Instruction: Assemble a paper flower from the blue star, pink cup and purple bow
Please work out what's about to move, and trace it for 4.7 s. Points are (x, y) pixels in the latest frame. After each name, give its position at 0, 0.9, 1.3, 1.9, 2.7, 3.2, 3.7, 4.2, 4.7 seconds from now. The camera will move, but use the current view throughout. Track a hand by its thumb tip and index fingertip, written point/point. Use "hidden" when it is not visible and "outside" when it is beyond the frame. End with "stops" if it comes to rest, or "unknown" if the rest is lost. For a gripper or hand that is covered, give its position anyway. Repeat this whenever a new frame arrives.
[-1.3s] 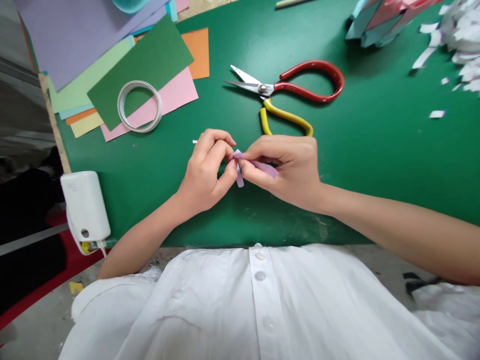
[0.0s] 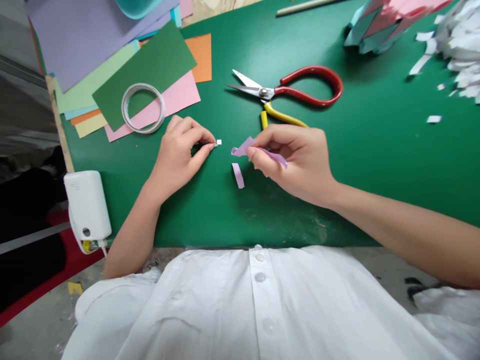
purple paper bow: (252, 149) (250, 146) (251, 147) (234, 151) (240, 166) (238, 159) (239, 156) (239, 153) (244, 155)
left hand: (215, 145)/(213, 146) (234, 165)/(234, 161) (231, 167)/(239, 169) (234, 152)/(229, 150) (241, 168)/(242, 168) (240, 160)/(235, 161) (240, 159)/(237, 160) (238, 153)/(238, 143) (245, 159)/(232, 157)
right hand: (247, 152)/(252, 163) (234, 150)/(254, 160) (235, 149)/(256, 161) (242, 154)/(243, 154) (241, 164)/(259, 175) (245, 165)/(255, 158) (248, 150)/(249, 159) (245, 151)/(247, 156) (241, 150)/(248, 151)

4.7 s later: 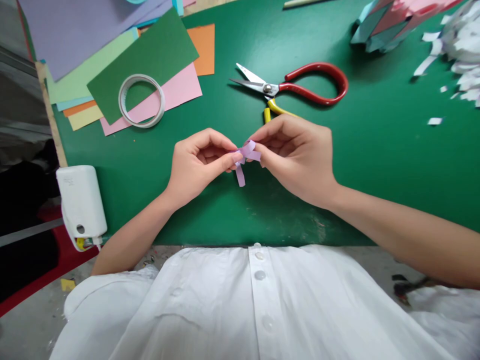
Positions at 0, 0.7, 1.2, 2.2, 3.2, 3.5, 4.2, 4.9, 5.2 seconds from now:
purple paper bow: (247, 152) (244, 155) (242, 155) (241, 154) (239, 142) (238, 144) (249, 143) stops
short purple paper strip: (240, 175) (240, 175) (240, 175) (240, 175) (240, 175) (240, 175) (240, 175) (239, 154) (240, 150)
left hand: (248, 157)/(234, 153) (245, 154)/(237, 153) (242, 153)/(235, 154) (237, 157)/(235, 158) (237, 148)/(230, 151) (237, 150)/(228, 155) (228, 173)/(239, 164) (228, 149)/(236, 151) (242, 154)/(238, 151)
right hand: (244, 146)/(252, 148) (241, 147)/(244, 150) (234, 158)/(258, 152) (235, 161)/(257, 150) (236, 157)/(252, 141) (237, 156)/(247, 141) (256, 138)/(252, 143) (236, 163)/(246, 165) (239, 156)/(248, 160)

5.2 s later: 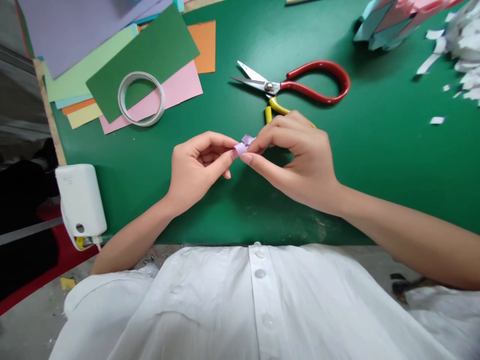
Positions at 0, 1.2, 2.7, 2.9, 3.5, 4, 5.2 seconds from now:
short purple paper strip: (241, 149) (241, 150) (238, 151) (224, 133) (193, 114) (195, 118) (224, 139)
left hand: (243, 153)/(239, 150) (242, 151)/(239, 151) (245, 150)/(229, 145) (226, 134)/(213, 129) (196, 117)/(180, 109) (197, 114)/(183, 110) (219, 139)/(212, 133)
right hand: (240, 155)/(249, 159) (245, 150)/(255, 159) (245, 156)/(249, 161) (244, 156)/(243, 153) (218, 178)/(208, 149) (250, 211)/(234, 187) (333, 157)/(349, 115)

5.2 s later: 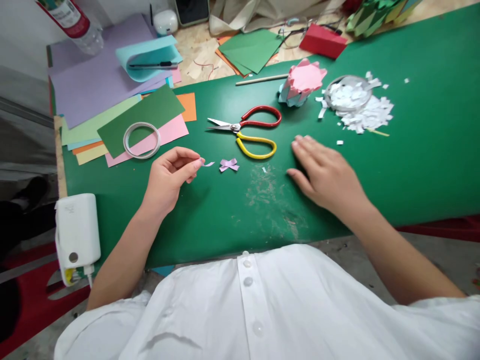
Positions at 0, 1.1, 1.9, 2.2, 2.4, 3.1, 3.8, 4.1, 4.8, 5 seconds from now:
short purple paper strip: (207, 163) (224, 182) (228, 189) (226, 191) (205, 172) (193, 179) hidden hidden (203, 177) hidden
left hand: (204, 163)/(198, 160) (226, 185)/(220, 180) (227, 189)/(230, 187) (225, 189)/(226, 190) (203, 175)/(202, 175) (199, 168)/(202, 164) (220, 185)/(227, 173) (219, 181)/(225, 170) (223, 168)/(223, 168) (227, 167)/(223, 170)
right hand: (288, 171)/(289, 144) (225, 186)/(228, 188) (233, 188)/(231, 192) (231, 193)/(233, 196) (255, 166)/(253, 168) (264, 167)/(267, 168) (241, 161)/(242, 162) (240, 162)/(244, 166) (232, 159)/(233, 166) (229, 161)/(229, 166)

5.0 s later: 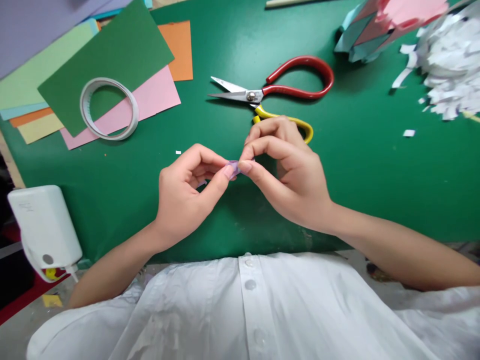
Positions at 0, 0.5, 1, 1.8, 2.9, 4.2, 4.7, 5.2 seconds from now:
left hand: (235, 167)/(228, 171) (238, 166)/(228, 172) (245, 172)/(225, 168) (237, 176)/(215, 170) (239, 179)/(218, 171) (225, 172)/(214, 154) (128, 135)/(125, 119) (138, 141)/(133, 137)
right hand: (239, 160)/(238, 165) (242, 157)/(241, 164) (244, 159)/(245, 171) (242, 165)/(244, 175) (240, 170)/(247, 181) (244, 160)/(248, 150) (261, 155)/(255, 150) (277, 131)/(274, 95)

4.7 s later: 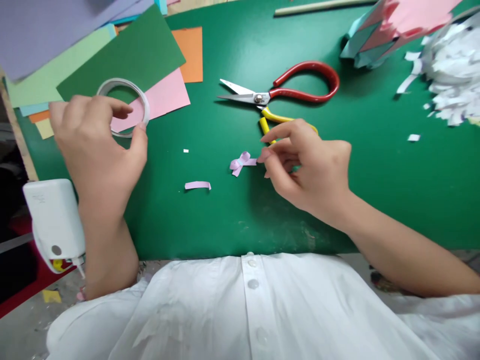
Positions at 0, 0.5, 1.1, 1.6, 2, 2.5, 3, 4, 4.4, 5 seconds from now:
white tape roll: (123, 107) (119, 106) (128, 102) (125, 96) (108, 98) (106, 97) (104, 98) (109, 96) stops
red and yellow scissors: (275, 101) (276, 103) (277, 102) (273, 95) (213, 87) (202, 84) (199, 80) (201, 85) stops
left hand: (139, 132)/(137, 116) (148, 138)/(144, 134) (160, 136)/(141, 88) (151, 129)/(149, 93) (140, 125)/(133, 91) (142, 127)/(124, 87) (139, 124)/(123, 88) (140, 123)/(110, 66) (141, 125)/(124, 80) (141, 124)/(129, 85)
right hand: (268, 154)/(262, 149) (283, 132)/(281, 97) (291, 127)/(282, 90) (266, 119)/(272, 80) (205, 113)/(213, 66) (200, 102)/(197, 68) (199, 95)/(191, 62) (198, 98)/(200, 73) (198, 98)/(199, 75) (203, 92)/(207, 73)

